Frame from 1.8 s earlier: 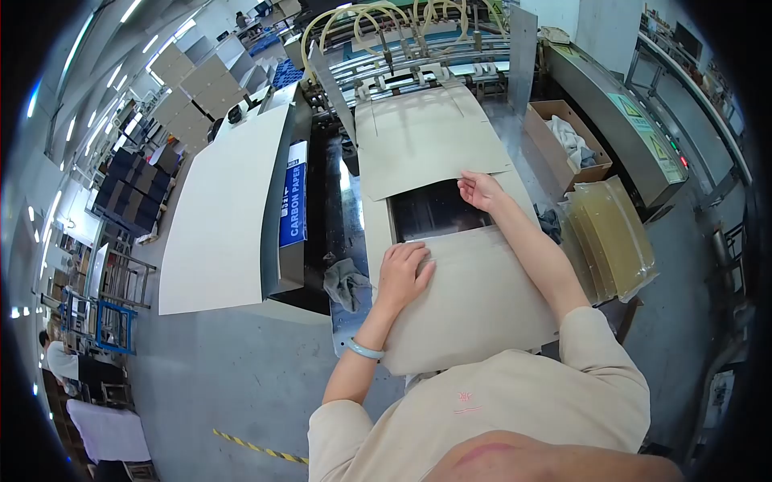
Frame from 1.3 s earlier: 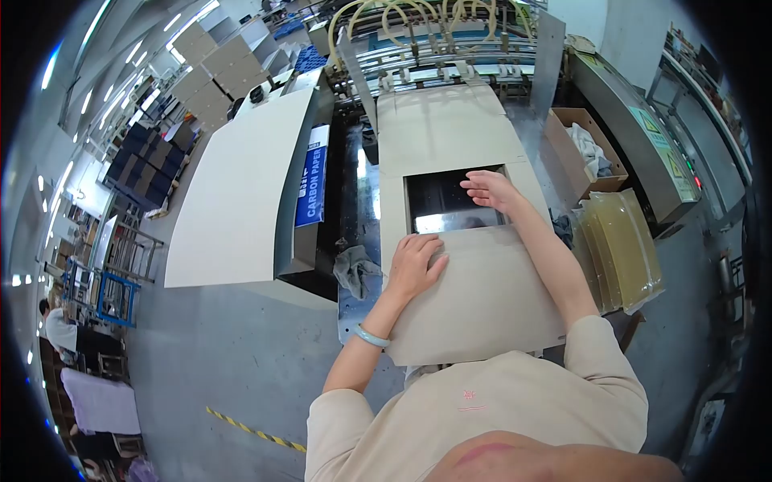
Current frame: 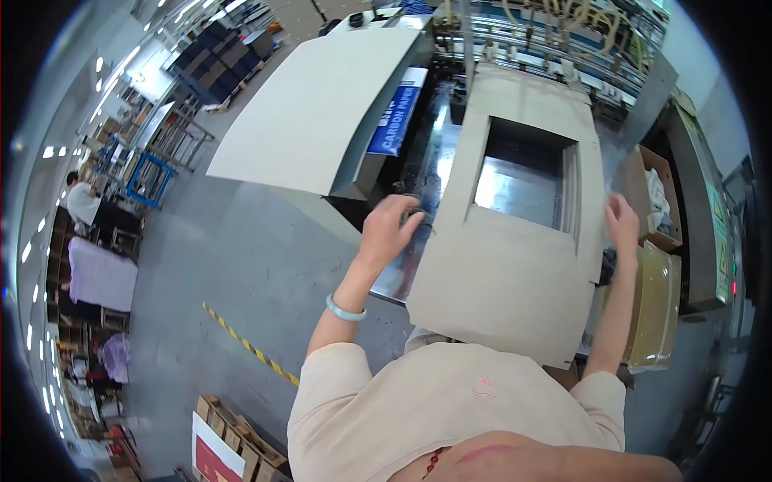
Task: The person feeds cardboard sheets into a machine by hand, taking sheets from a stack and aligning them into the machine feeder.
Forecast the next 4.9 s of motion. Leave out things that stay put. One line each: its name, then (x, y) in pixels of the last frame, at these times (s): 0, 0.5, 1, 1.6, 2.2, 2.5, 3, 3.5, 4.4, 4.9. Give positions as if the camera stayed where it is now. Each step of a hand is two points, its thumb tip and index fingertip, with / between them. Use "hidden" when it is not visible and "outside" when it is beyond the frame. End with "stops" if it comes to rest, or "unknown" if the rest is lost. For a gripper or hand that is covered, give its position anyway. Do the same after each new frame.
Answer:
plain grey cardboard sheet: (316, 106) (305, 97) (312, 78) (340, 177) (511, 195) (532, 245) (528, 246) (531, 252) stops
left hand: (413, 214)/(408, 206) (352, 154)/(318, 158) (268, 106)/(260, 120) (458, 246)/(456, 245) (408, 245)/(407, 230) (475, 337)/(472, 340) (434, 279)/(464, 272) (460, 148)/(459, 140) (452, 154)/(457, 152) (431, 194)/(427, 203)
right hand: (607, 210)/(608, 199) (609, 262)/(613, 260) (616, 214)/(621, 200) (452, 167)/(446, 164) (632, 187)/(626, 177) (621, 189)/(616, 180) (602, 181)/(599, 173) (598, 184)/(595, 176) (602, 188)/(602, 182) (610, 186)/(612, 181)

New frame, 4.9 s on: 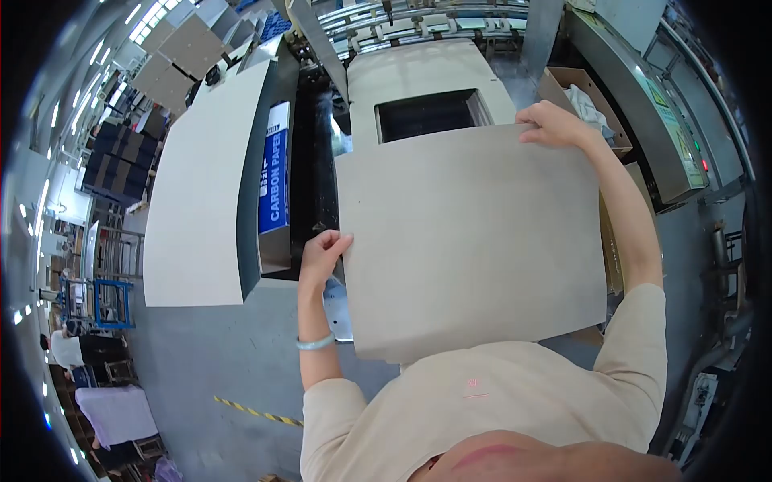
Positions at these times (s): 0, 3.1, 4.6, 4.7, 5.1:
plain grey cardboard sheet: (473, 239) hidden (448, 54) stops

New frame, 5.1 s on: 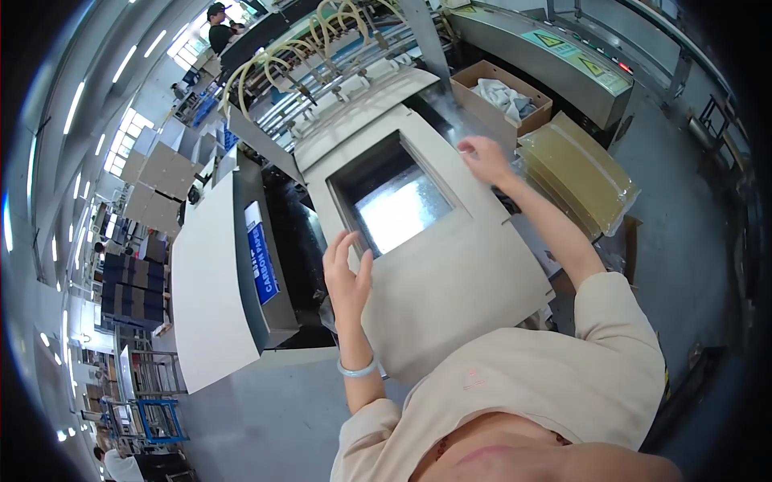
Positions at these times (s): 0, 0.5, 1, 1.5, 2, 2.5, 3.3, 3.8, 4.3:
die-cut cardboard sheet with window: (420, 239) (420, 239) (420, 239) (420, 239) (420, 239) (414, 243) (416, 247) (416, 242) (390, 211)
left hand: (370, 255)/(353, 235) (339, 296)/(326, 292) (334, 309)/(326, 306) (333, 305)/(322, 297) (374, 282)/(342, 284) (373, 283)/(340, 284) (331, 269)/(335, 271) (331, 264)/(339, 266) (294, 236)/(294, 228)
right hand: (466, 159)/(461, 152) (500, 190)/(503, 182) (502, 198)/(504, 182) (505, 187)/(505, 174) (486, 203)/(491, 186) (477, 192)/(479, 180) (467, 168)/(466, 157) (466, 169)/(463, 151) (436, 125)/(434, 105)

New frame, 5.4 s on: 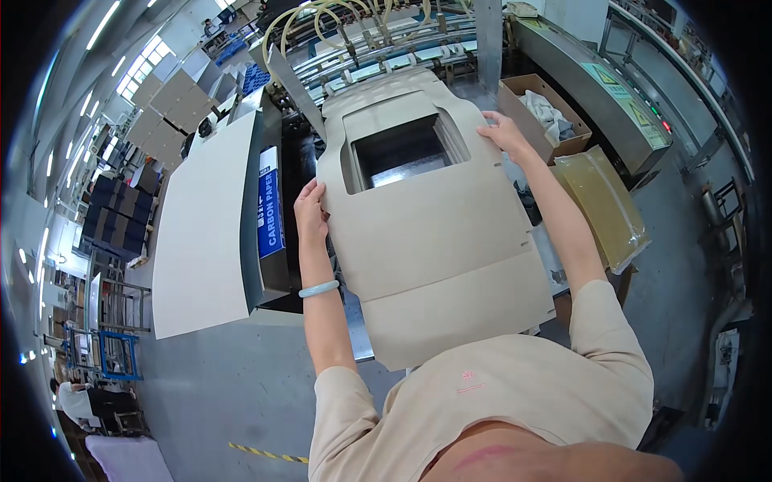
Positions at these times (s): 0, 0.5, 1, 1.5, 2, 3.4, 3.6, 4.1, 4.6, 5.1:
die-cut cardboard sheet with window: (413, 183) (413, 179) (409, 167) (408, 157) (401, 139) (395, 126) (367, 131) stops
left hand: (320, 184)/(320, 178) (330, 196)/(331, 193) (332, 213)/(339, 210) (337, 218)/(349, 211) (332, 203)/(339, 200) (335, 197)/(337, 193) (335, 232)/(328, 226) (340, 284)/(333, 276) (314, 271)/(302, 257) (239, 274)/(224, 296)
right hand: (480, 129)/(480, 117) (483, 149)/(485, 137) (494, 159)/(494, 146) (497, 162)/(495, 147) (491, 147)/(490, 133) (476, 148)/(481, 140) (472, 161)/(479, 146) (468, 171)/(464, 165) (468, 171)/(463, 166) (516, 162)/(515, 154)

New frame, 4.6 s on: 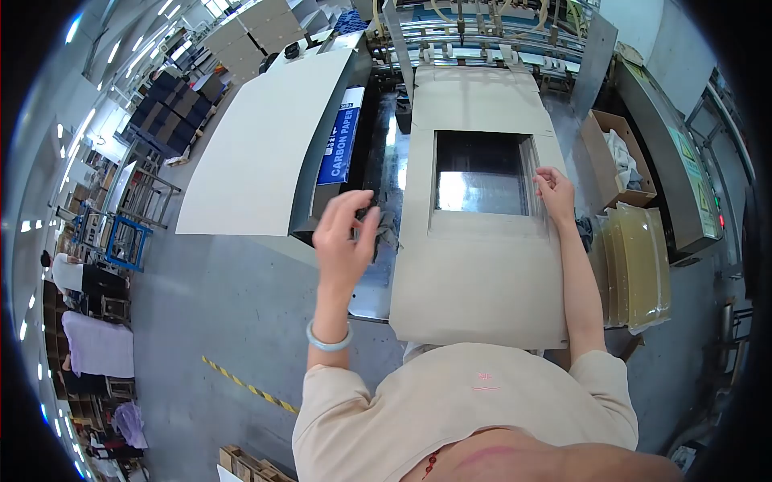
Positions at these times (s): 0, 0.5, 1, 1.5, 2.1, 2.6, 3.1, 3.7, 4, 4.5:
plain grey cardboard sheet: (256, 145) (258, 140) (260, 134) (275, 167) (308, 195) (401, 199) (448, 197) (490, 148) (488, 143) (505, 144)
left hand: (373, 214)/(367, 195) (293, 192)/(268, 209) (263, 171)/(259, 179) (309, 227)/(314, 227) (429, 288)/(435, 277) (260, 302)/(256, 292) (336, 202)/(363, 196) (444, 208)/(450, 214) (477, 190)/(483, 193) (494, 189)/(499, 187)
right hand: (539, 180)/(536, 173) (583, 190)/(585, 183) (583, 239)/(589, 232) (527, 195)/(529, 195) (415, 214)/(407, 200) (539, 164)/(543, 166) (574, 170)/(583, 174) (602, 111)/(601, 107) (563, 137)/(561, 130) (530, 211)/(524, 213)

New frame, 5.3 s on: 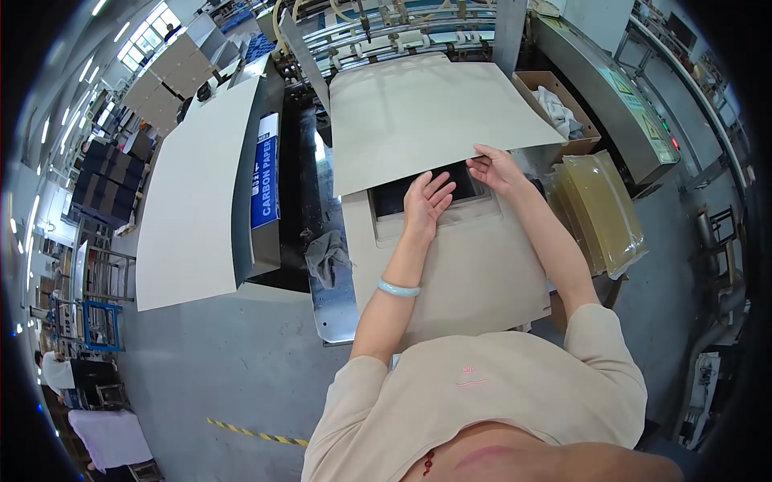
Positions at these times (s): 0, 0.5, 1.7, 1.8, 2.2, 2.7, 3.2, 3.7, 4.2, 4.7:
plain grey cardboard sheet: (428, 123) (430, 111) (420, 85) (419, 85) (419, 84) (421, 73) stops
right hand: (478, 148)/(474, 151) (466, 135)/(462, 137) (447, 98)/(444, 101) (446, 98)/(444, 101) (443, 98)/(438, 102) (453, 108)/(448, 108) (534, 172)/(535, 163) (526, 200)/(534, 187) (527, 201)/(535, 187) (534, 206)/(536, 193)

